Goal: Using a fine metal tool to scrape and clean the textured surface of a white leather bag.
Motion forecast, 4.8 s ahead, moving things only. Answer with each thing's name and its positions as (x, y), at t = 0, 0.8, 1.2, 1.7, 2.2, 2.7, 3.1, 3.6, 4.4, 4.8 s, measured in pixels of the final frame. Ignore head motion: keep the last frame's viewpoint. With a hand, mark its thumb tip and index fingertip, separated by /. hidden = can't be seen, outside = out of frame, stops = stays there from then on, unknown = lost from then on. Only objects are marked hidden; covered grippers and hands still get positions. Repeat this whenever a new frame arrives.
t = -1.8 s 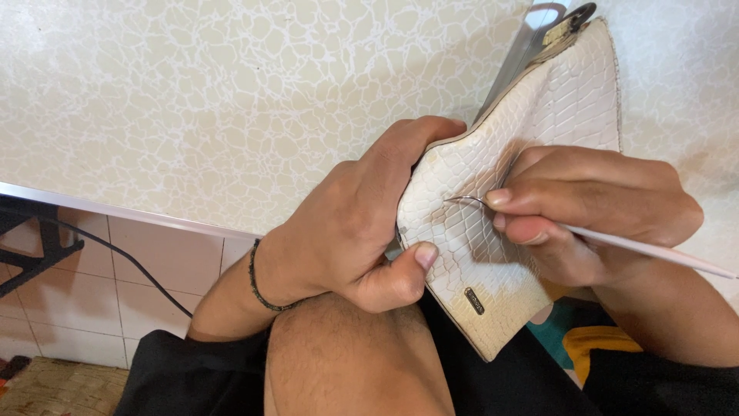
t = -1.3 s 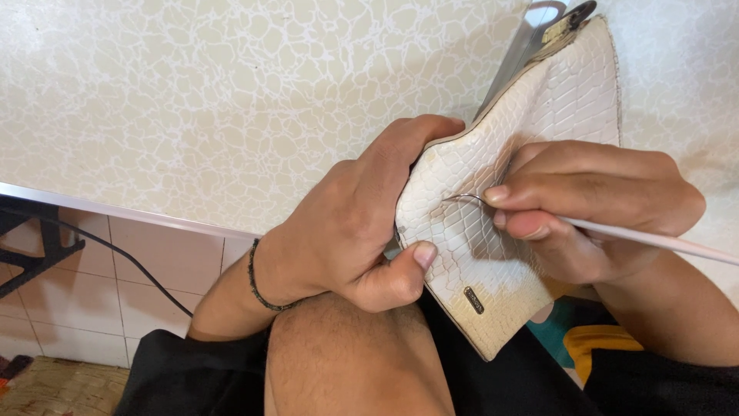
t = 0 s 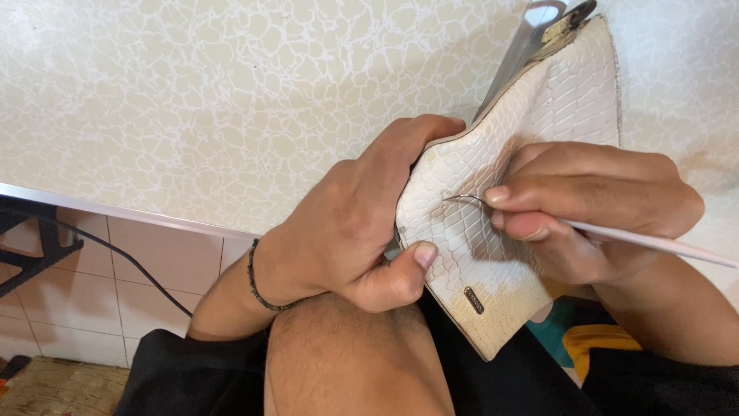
white textured leather bag: (508, 188) (508, 192) (497, 216) (516, 216) (517, 211) (522, 216) stops
white-handled metal pick: (600, 231) (589, 272) (619, 219) (628, 217) (618, 213) (625, 210) stops
left hand: (432, 245)/(450, 128) (416, 183)/(439, 140) (430, 201)/(427, 216) (467, 195)/(442, 228) (468, 188)/(444, 222) (473, 190)/(448, 223) (474, 187)/(445, 224) stops
right hand: (506, 221)/(492, 197) (477, 232)/(475, 214) (498, 227)/(497, 227) (514, 236)/(506, 236) (502, 237)/(491, 233) (501, 233)/(491, 231) (498, 231)/(490, 233) (501, 235)/(491, 235) (498, 232)/(490, 228) (499, 229)/(493, 233)

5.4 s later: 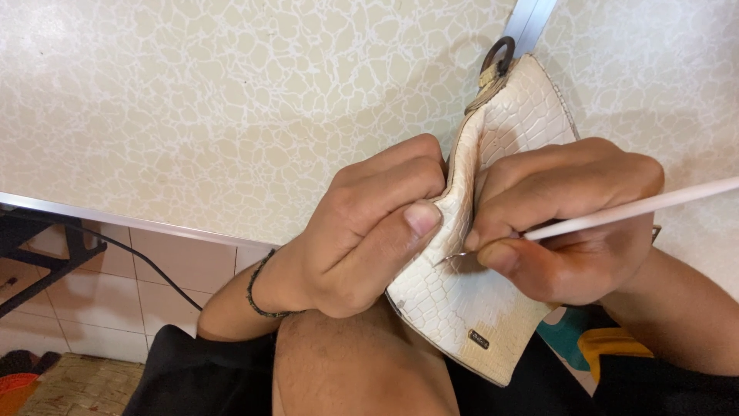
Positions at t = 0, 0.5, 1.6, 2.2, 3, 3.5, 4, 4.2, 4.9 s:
white textured leather bag: (482, 228) (482, 226) (482, 226) (484, 223) (504, 224) (488, 244) stops
white-handled metal pick: (595, 220) (592, 219) (595, 229) (603, 249) (608, 183) (590, 193) (585, 187) stops
left hand: (429, 203)/(419, 235) (428, 199)/(419, 234) (429, 201)/(416, 231) (426, 196)/(409, 228) (421, 198)/(404, 231) stops
right hand: (475, 236)/(468, 238) (477, 234)/(474, 240) (461, 276)/(467, 253) (503, 255)/(470, 248) (577, 218)/(595, 191) (554, 229)/(590, 226) (538, 212)/(551, 197) (533, 212)/(541, 199) (532, 208)/(541, 196)

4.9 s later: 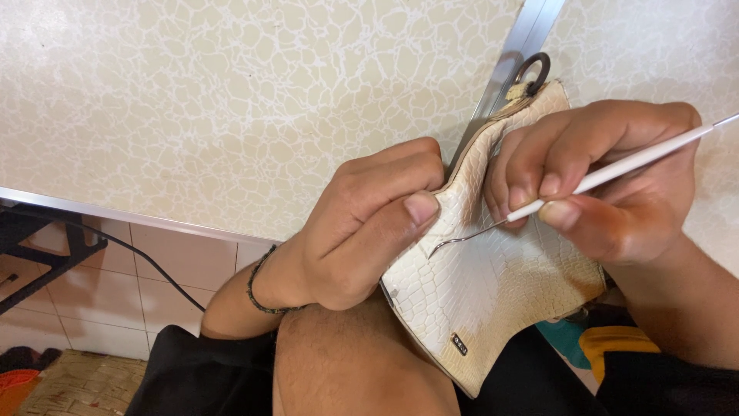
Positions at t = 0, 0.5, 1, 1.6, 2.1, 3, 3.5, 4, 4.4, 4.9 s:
white-handled metal pick: (593, 179) (593, 180) (592, 179) (592, 178) (592, 179) (610, 231) (598, 231) (594, 231) stops
right hand: (542, 205)/(551, 192) (538, 204)/(553, 191) (538, 204)/(553, 191) (538, 204)/(553, 191) (537, 206)/(551, 192) (511, 262)/(541, 251) (498, 251)/(531, 253) (497, 246)/(527, 251) (492, 245)/(534, 252) (500, 255)/(522, 250)

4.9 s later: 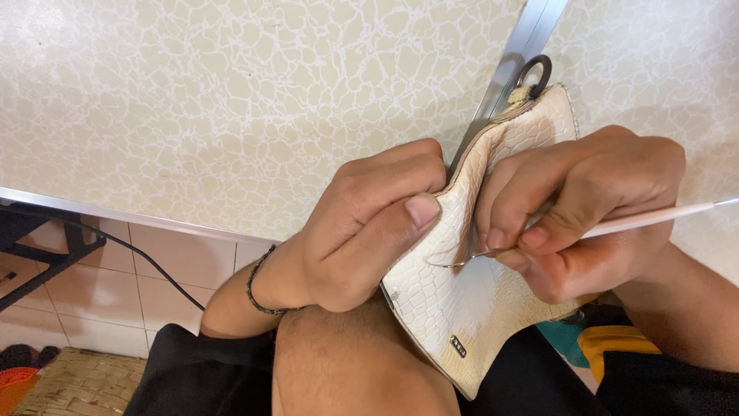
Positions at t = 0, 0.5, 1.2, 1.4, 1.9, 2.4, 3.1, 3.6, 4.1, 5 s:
right hand: (502, 257)/(525, 252) (499, 260)/(526, 250) (505, 263)/(522, 246) (506, 270)/(525, 253) (499, 265)/(525, 249) (513, 266)/(524, 250) (507, 267)/(522, 251) (512, 272)/(527, 250) (508, 264)/(523, 248) (496, 262)/(527, 250)

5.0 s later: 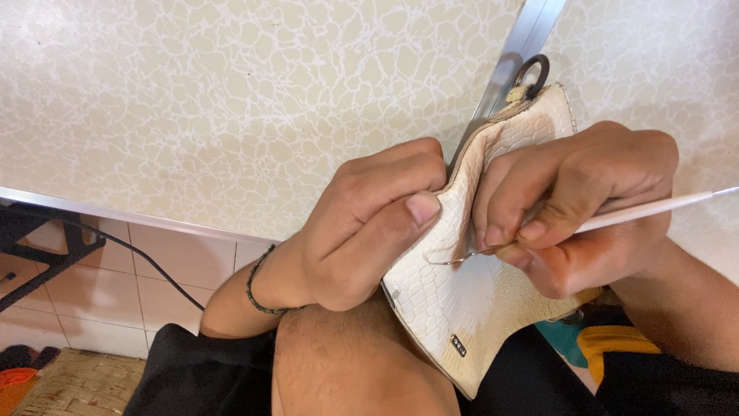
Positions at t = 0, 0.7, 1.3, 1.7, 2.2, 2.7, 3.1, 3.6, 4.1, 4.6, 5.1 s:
right hand: (495, 261)/(525, 248) (516, 272)/(521, 249) (512, 268)/(522, 241) (525, 276)/(525, 245) (503, 272)/(521, 244) (512, 270)/(522, 247) (510, 267)/(520, 245) (517, 272)/(520, 246) (513, 268)/(520, 247) (511, 268)/(524, 244) (509, 263)/(520, 239)

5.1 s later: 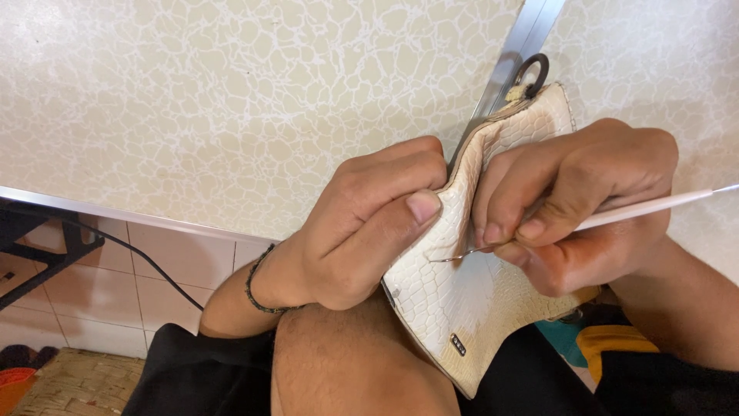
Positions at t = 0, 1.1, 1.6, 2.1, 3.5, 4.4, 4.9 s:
white-handled metal pick: (593, 220) (596, 217) (587, 221) (587, 223) (590, 223) (575, 230) (575, 226)
left hand: (429, 192)/(412, 228) (430, 191)/(410, 227) (423, 190)/(409, 227) (426, 189)/(406, 226) (414, 185)/(405, 223) (408, 184)/(398, 222) (409, 183)/(399, 222)
right hand: (508, 262)/(519, 238) (511, 260)/(527, 240) (517, 269)/(522, 239) (498, 262)/(519, 242) (499, 255)/(520, 234) (480, 255)/(505, 243) (480, 253)/(505, 242)

